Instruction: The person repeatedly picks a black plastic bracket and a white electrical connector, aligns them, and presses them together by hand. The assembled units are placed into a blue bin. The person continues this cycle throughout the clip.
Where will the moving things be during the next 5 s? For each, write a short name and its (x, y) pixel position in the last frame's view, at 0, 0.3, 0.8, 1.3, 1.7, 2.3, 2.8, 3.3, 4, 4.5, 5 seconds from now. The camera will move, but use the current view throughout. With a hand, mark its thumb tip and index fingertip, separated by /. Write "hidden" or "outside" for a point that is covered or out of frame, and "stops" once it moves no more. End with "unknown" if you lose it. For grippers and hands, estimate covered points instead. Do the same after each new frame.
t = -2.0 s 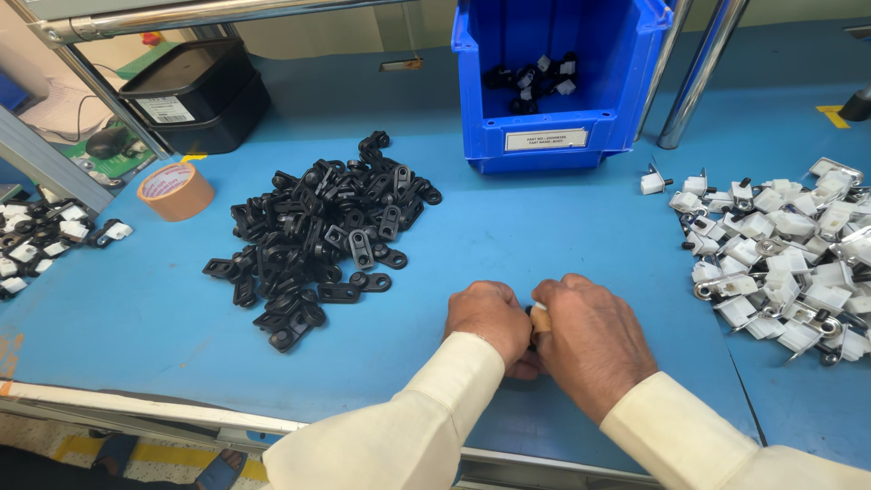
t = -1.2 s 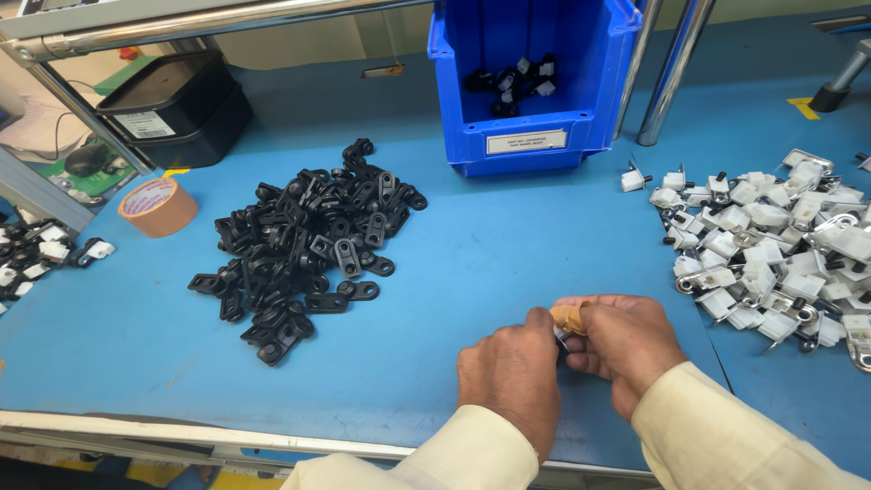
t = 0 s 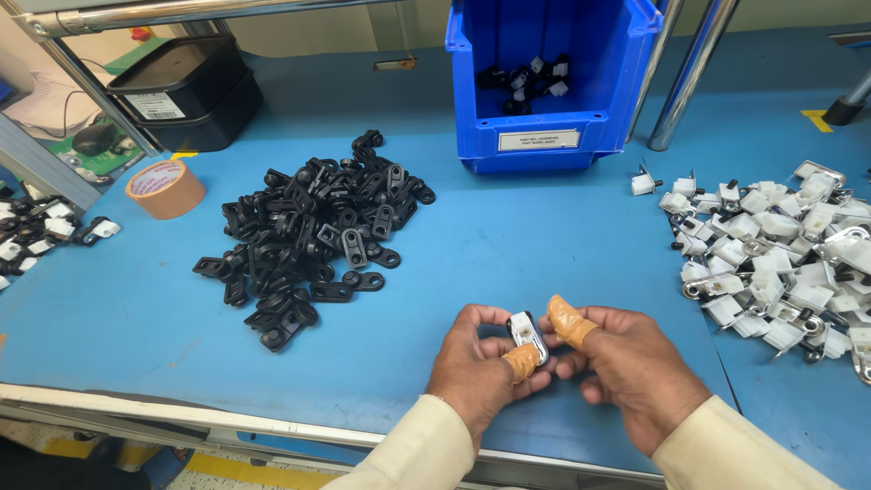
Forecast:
black bracket and white connector assembly: (528, 338) (539, 339) (541, 338) (536, 336) (544, 334) (539, 324) (535, 329) (548, 332) (548, 311) stops
left hand: (535, 350)/(514, 319) (548, 355)/(531, 323) (553, 363)/(538, 321) (551, 355)/(539, 322) (547, 352)/(543, 316) (552, 337)/(530, 313) (554, 339)/(554, 314) (539, 342)/(551, 325) (547, 330)/(551, 322) (544, 321)/(547, 316) (543, 319)/(550, 318)
right hand: (557, 312)/(549, 335) (557, 330)/(555, 337) (571, 335)/(558, 340) (573, 340)/(552, 335) (575, 344)/(557, 336) (577, 323)/(562, 335) (571, 314)/(559, 315) (569, 316)/(556, 321) (569, 309)/(561, 314) (565, 307)/(553, 317) (581, 288)/(566, 313)

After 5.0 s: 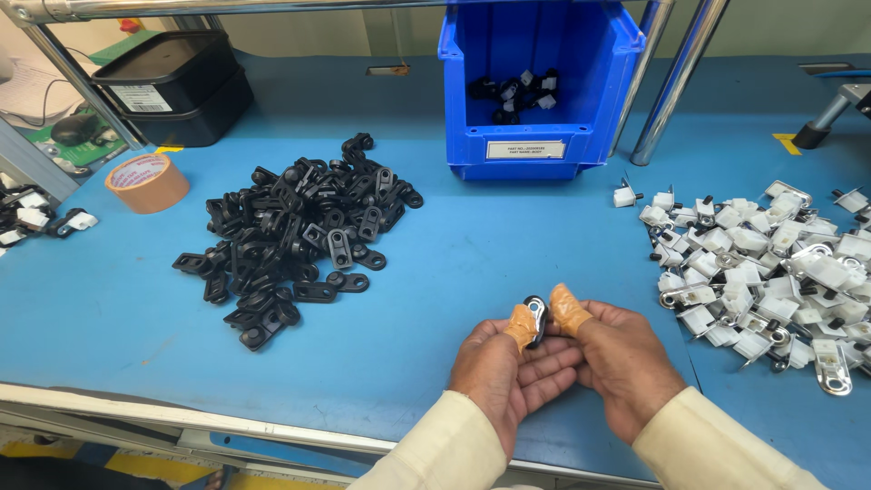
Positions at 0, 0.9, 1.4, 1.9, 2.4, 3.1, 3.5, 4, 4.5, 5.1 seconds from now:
black bracket and white connector assembly: (535, 317) (540, 318) (534, 326) (533, 323) (535, 324) (542, 325) (547, 326) (543, 100) hidden hidden
white connector with metal plate: (625, 196) (625, 196) (625, 196) (625, 196) (625, 196) (625, 196) (625, 196) (631, 191) (635, 187) (572, 314)
left hand: (525, 325)/(532, 324) (526, 328)/(532, 327) (536, 333)/(531, 334) (520, 337)/(526, 330) (529, 335)/(531, 332) (548, 345)/(531, 326) (531, 353)/(530, 330) (509, 361)/(504, 336) (459, 362)/(467, 348) (365, 303)/(357, 266)
right hand: (563, 296)/(548, 320) (552, 300)/(543, 318) (573, 300)/(551, 306) (570, 336)/(563, 323) (563, 311)/(554, 324) (555, 324)/(542, 304) (565, 320)/(553, 307) (589, 140)/(587, 135) (629, 199)/(637, 178) (569, 310)/(567, 286)

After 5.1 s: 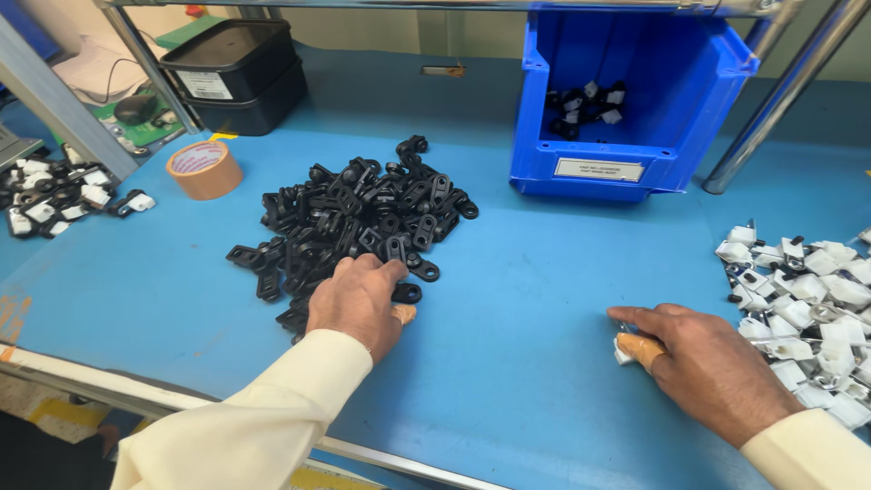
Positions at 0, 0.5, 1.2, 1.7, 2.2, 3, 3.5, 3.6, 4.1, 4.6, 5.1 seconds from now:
white connector with metal plate: (625, 348) (668, 398) (635, 342) (615, 338) (543, 331) (531, 338) (528, 340) (524, 337) (522, 324) stops
black oval plastic bracket: (403, 293) (427, 294) (538, 377) (543, 364) (539, 363) (525, 354) (522, 356) (520, 357) (520, 345) (521, 345) (527, 351)
left hand: (407, 313)/(402, 274) (411, 290)/(423, 277) (525, 370)/(523, 356) (522, 348)/(517, 334) (519, 349)/(503, 336) (504, 341)/(504, 350) (505, 344)/(504, 348) (499, 361)/(502, 356) (502, 357)/(500, 351) (504, 354)/(506, 348) (494, 340)/(499, 325)
right hand: (624, 344)/(620, 317) (677, 409)/(675, 382) (634, 362)/(639, 332) (609, 348)/(619, 332) (551, 347)/(549, 325) (548, 359)/(536, 326) (547, 352)/(527, 330) (541, 352)/(525, 329) (546, 345)/(517, 314) (539, 331)/(518, 314) (530, 333)/(513, 313)

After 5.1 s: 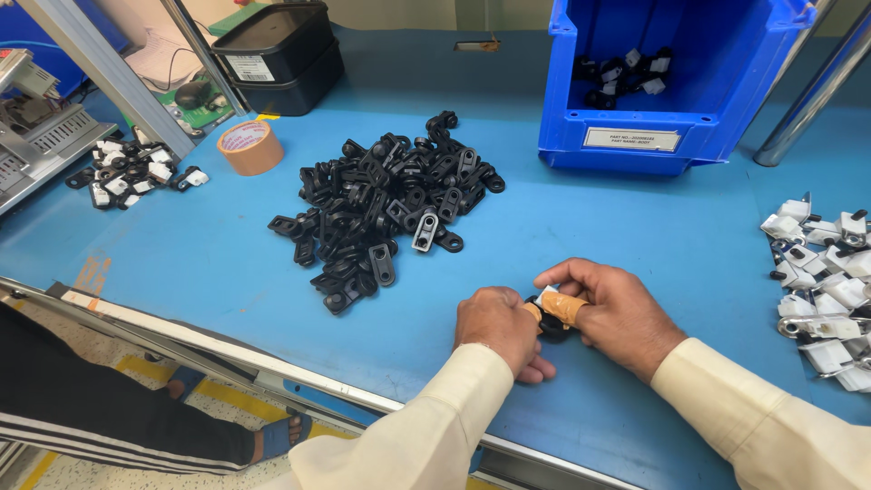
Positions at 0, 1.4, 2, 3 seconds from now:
white connector with metal plate: (547, 298) (542, 315) (557, 325) (555, 323)
left hand: (517, 313)/(523, 299) (543, 333)/(535, 300) (569, 340)/(560, 302) (564, 342)/(562, 313)
right hand: (554, 308)/(538, 289) (571, 289)/(565, 310) (590, 320)/(570, 318) (587, 330)/(578, 338)

